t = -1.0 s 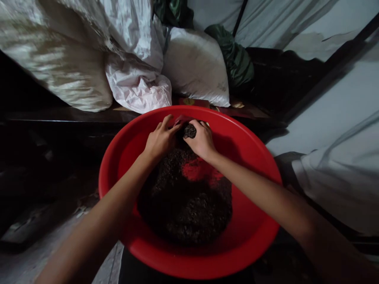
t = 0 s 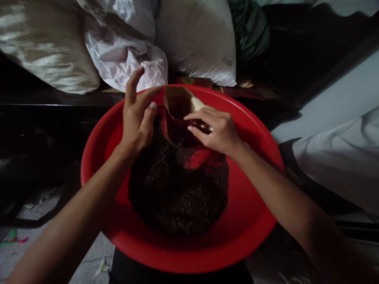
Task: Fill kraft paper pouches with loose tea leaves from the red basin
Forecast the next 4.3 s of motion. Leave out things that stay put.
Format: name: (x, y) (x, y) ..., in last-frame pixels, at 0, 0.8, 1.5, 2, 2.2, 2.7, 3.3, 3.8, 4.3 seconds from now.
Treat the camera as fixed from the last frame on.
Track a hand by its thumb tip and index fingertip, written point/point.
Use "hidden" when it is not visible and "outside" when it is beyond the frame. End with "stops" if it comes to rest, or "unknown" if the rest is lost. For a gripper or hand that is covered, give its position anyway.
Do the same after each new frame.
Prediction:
red kraft paper pouch: (181, 117) (184, 125) (196, 126) (187, 123) (184, 125) (183, 133) (190, 125) (187, 124) (186, 127)
left hand: (158, 104)/(165, 90) (164, 116)/(167, 112) (172, 123)/(185, 105) (166, 119)/(178, 110) (165, 118)/(177, 103) (166, 122)/(182, 105) (166, 120)/(184, 103) (163, 119)/(181, 100) (164, 121)/(180, 106)
right hand: (191, 123)/(184, 122) (203, 127)/(212, 121) unknown

